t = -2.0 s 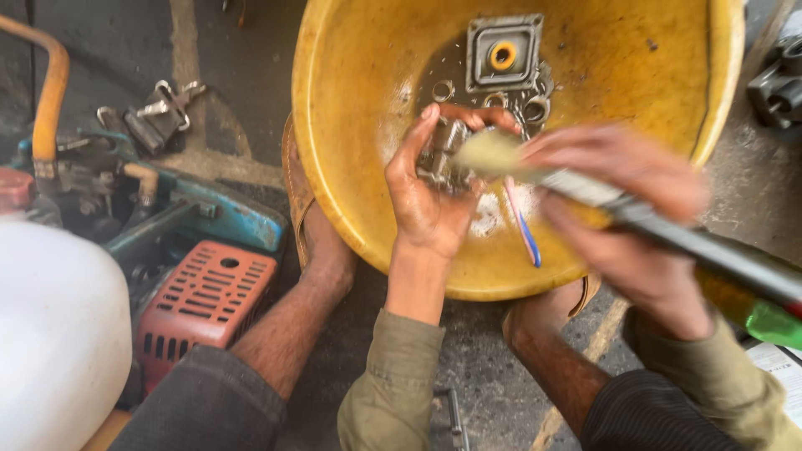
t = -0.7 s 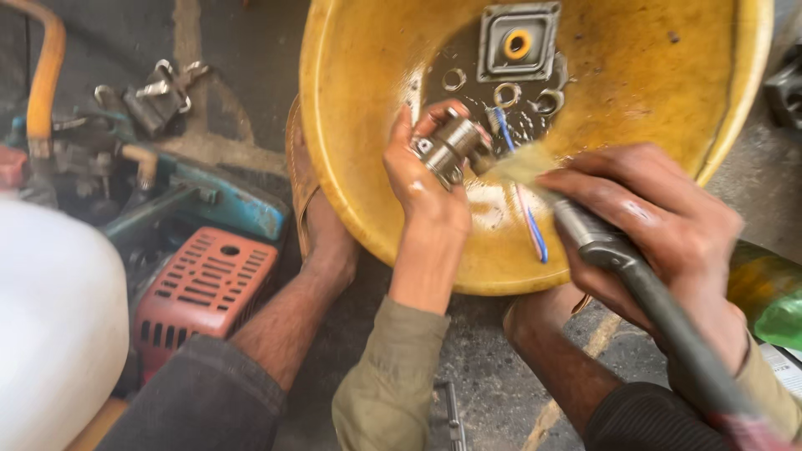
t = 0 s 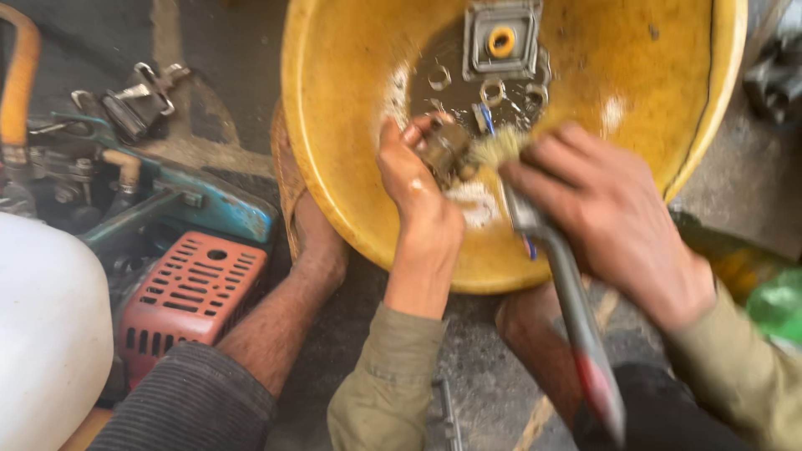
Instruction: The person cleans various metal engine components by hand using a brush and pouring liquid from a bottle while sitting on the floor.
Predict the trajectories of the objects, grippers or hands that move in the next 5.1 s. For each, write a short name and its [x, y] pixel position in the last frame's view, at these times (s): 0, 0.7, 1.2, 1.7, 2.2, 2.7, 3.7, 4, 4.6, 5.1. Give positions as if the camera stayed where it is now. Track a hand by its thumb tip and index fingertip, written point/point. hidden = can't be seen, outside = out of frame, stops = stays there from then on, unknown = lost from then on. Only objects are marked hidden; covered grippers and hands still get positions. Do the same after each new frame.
paintbrush with grey and red handle: [541, 232] [612, 155] [627, 196] [583, 202] [631, 223] [575, 218] [533, 203] [565, 190] stops
pink and blue toothbrush: [508, 190] [508, 190] [508, 190] [508, 190] [508, 190] [508, 190] [529, 169] [534, 164] [557, 182] [540, 192]
flanged brass pump part: [446, 147] [457, 108] [454, 114] [469, 129] [472, 144] [472, 153] [460, 131] [448, 128] [448, 119] [456, 129]
left hand: [387, 122]/[438, 119] [468, 111]/[477, 95] [429, 84]/[464, 75] [453, 103]/[487, 91] [459, 104]/[476, 106] [457, 108]/[467, 117] [479, 116]/[480, 103] [472, 111]/[472, 90] [487, 96]/[479, 73] [496, 77]/[490, 76]
right hand: [520, 214]/[509, 165] [586, 150]/[581, 117] [566, 188]/[548, 168] [535, 211]/[531, 142] [553, 236]/[542, 152] [515, 220]/[508, 154] [480, 195]/[490, 183] [542, 185]/[537, 156] [567, 229]/[565, 177] [546, 237]/[548, 186]

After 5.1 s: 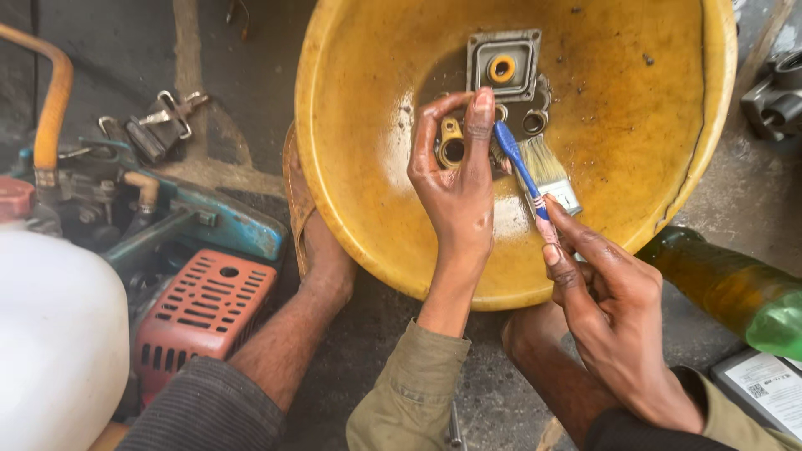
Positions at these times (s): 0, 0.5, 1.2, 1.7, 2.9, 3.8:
pink and blue toothbrush: [539, 207] [539, 207] [528, 210] [524, 204] [501, 210] [508, 222]
flanged brass pump part: [459, 145] [465, 155] [458, 152] [460, 163] [464, 116] [445, 141]
left hand: [497, 97]/[491, 96] [487, 115]/[486, 109] [477, 120]/[475, 123] [470, 128]/[473, 130] [480, 137]/[460, 81] [397, 109]/[428, 84]
right hand: [547, 251]/[549, 201] [545, 241]/[544, 192] [536, 245]/[531, 196] [533, 241]/[527, 190] [531, 256]/[507, 201] [520, 252]/[506, 208]

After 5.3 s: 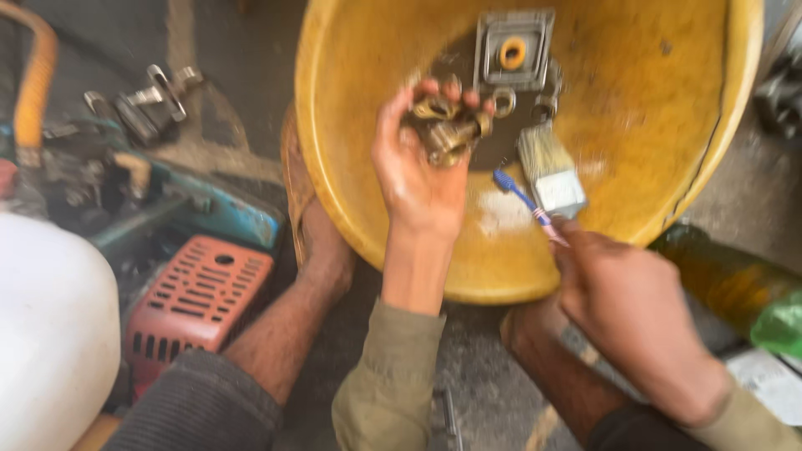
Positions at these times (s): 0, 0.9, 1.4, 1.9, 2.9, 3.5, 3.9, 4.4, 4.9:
pink and blue toothbrush: [545, 222] [534, 183] [534, 159] [534, 176] [520, 181] [528, 203] [536, 206] [534, 198] [546, 227]
flanged brass pump part: [449, 128] [435, 121] [445, 101] [467, 133] [452, 141] [488, 125] [463, 127] [492, 130] [488, 148]
left hand: [398, 84]/[427, 84] [463, 85]/[466, 71] [480, 85]/[482, 71] [475, 106]/[484, 87] [416, 108]/[428, 100] [461, 81]/[496, 86] [438, 85]/[473, 72] [453, 78]/[509, 106] [439, 87]/[494, 118]
right hand: [561, 248]/[560, 223] [580, 241]/[545, 185] [576, 216]/[549, 166] [559, 206]/[553, 171] [565, 232]/[529, 179] [556, 231]/[552, 199] [557, 248]/[540, 199] [564, 242]/[554, 204] [559, 248]/[544, 213]

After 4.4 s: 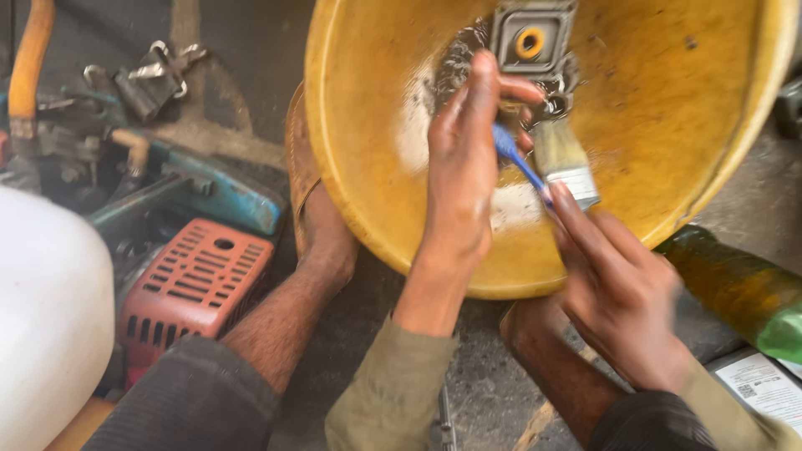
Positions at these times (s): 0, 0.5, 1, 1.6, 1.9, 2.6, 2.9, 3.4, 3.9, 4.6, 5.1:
pink and blue toothbrush: [545, 192] [552, 221] [572, 238] [537, 185] [555, 197] [565, 198] [532, 82] stops
flanged brass pump part: [506, 119] [499, 138] [478, 151] [481, 151] [498, 126] [433, 113] [452, 113] [458, 121] [494, 118] [487, 120] [476, 127]
green plastic bottle: [742, 291] [742, 291] [742, 291] [742, 291] [742, 291] [742, 291] [742, 291] outside [742, 244] [768, 240] [777, 222]
left hand: [468, 63]/[524, 95] [452, 74]/[508, 107] [492, 89]/[495, 82] [465, 108]/[494, 103] [476, 80]/[514, 85] [413, 74]/[422, 60] [456, 104]/[449, 67] [448, 86]/[453, 75] [491, 98]/[489, 79] [474, 103]/[471, 75] [465, 98]/[486, 77]
right hand: [574, 238]/[566, 198] [570, 244]/[556, 207] [601, 260]/[600, 232] [563, 228]/[557, 183] [573, 234]/[569, 198] [624, 239]/[618, 197] [661, 335]/[682, 319] [695, 263]/[783, 238] [685, 296]/[746, 215] [713, 291]/[786, 210] [696, 287]/[772, 206]

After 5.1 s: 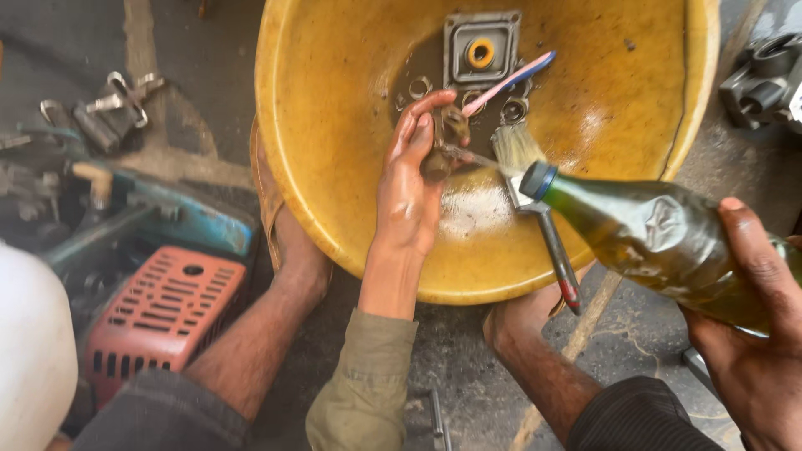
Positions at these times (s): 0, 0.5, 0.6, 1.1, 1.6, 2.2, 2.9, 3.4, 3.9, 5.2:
flanged brass pump part: [445, 142] [463, 145] [459, 145] [444, 141] [461, 136] [497, 113] [656, 57] [725, 32] stops
square metal cover with yellow ring: [481, 51] [481, 51] [481, 51] [481, 51] [481, 51] [481, 51] [481, 51] [481, 51] [508, 50] [417, 125]
green plastic bottle: [677, 241] [721, 241] [728, 236] [679, 263] [743, 299] [752, 300] [778, 320] [779, 329] [774, 310] [747, 228]
left hand: [429, 116]/[449, 95] [457, 117]/[465, 98] [451, 111]/[467, 95] [424, 107]/[452, 95] [457, 117]/[465, 85] [535, 154]/[530, 94] outside outside [511, 77]/outside [438, 95]/[445, 68]
right hand: [664, 289]/[725, 208] [662, 287]/[718, 213] [664, 290]/[720, 214] [659, 296]/[727, 223] [660, 294]/[750, 264] [663, 296]/[744, 266] [661, 296]/[734, 269] [657, 295]/[742, 264] [661, 286]/[717, 253] [598, 291]/[567, 241]

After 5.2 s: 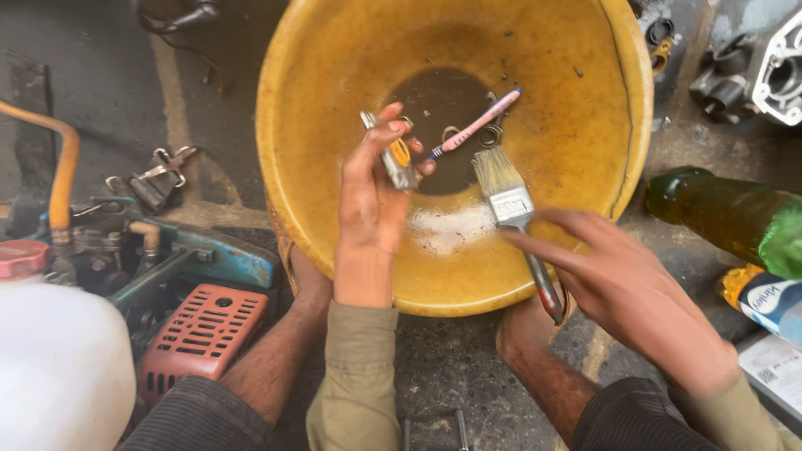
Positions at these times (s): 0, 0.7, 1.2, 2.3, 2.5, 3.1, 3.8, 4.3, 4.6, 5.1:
paintbrush with grey and red handle: [516, 222] [504, 243] [481, 235] [528, 218] [489, 269] [521, 248] [500, 270] [476, 283] [456, 270] [522, 248]
square metal cover with yellow ring: [395, 153] [424, 163] [437, 172] [444, 185] [456, 186] [455, 193] [448, 189] [434, 185] [448, 181] [451, 178]
left hand: [388, 125]/[400, 104] [372, 122]/[423, 116] [393, 136]/[438, 132] [412, 147]/[459, 147] [438, 159]/[472, 156] [435, 167]/[463, 161] [409, 141]/[450, 150] [394, 133]/[435, 144] [403, 132]/[449, 133] [403, 125]/[442, 141]
right hand: [565, 280]/[526, 235] [460, 223]/[443, 204] [454, 204]/[437, 188] [507, 191]/[484, 164] [464, 246]/[445, 220] [471, 218]/[459, 200] [471, 236]/[444, 222] [449, 257]/[425, 239] [441, 250]/[415, 225] [499, 237]/[485, 197]

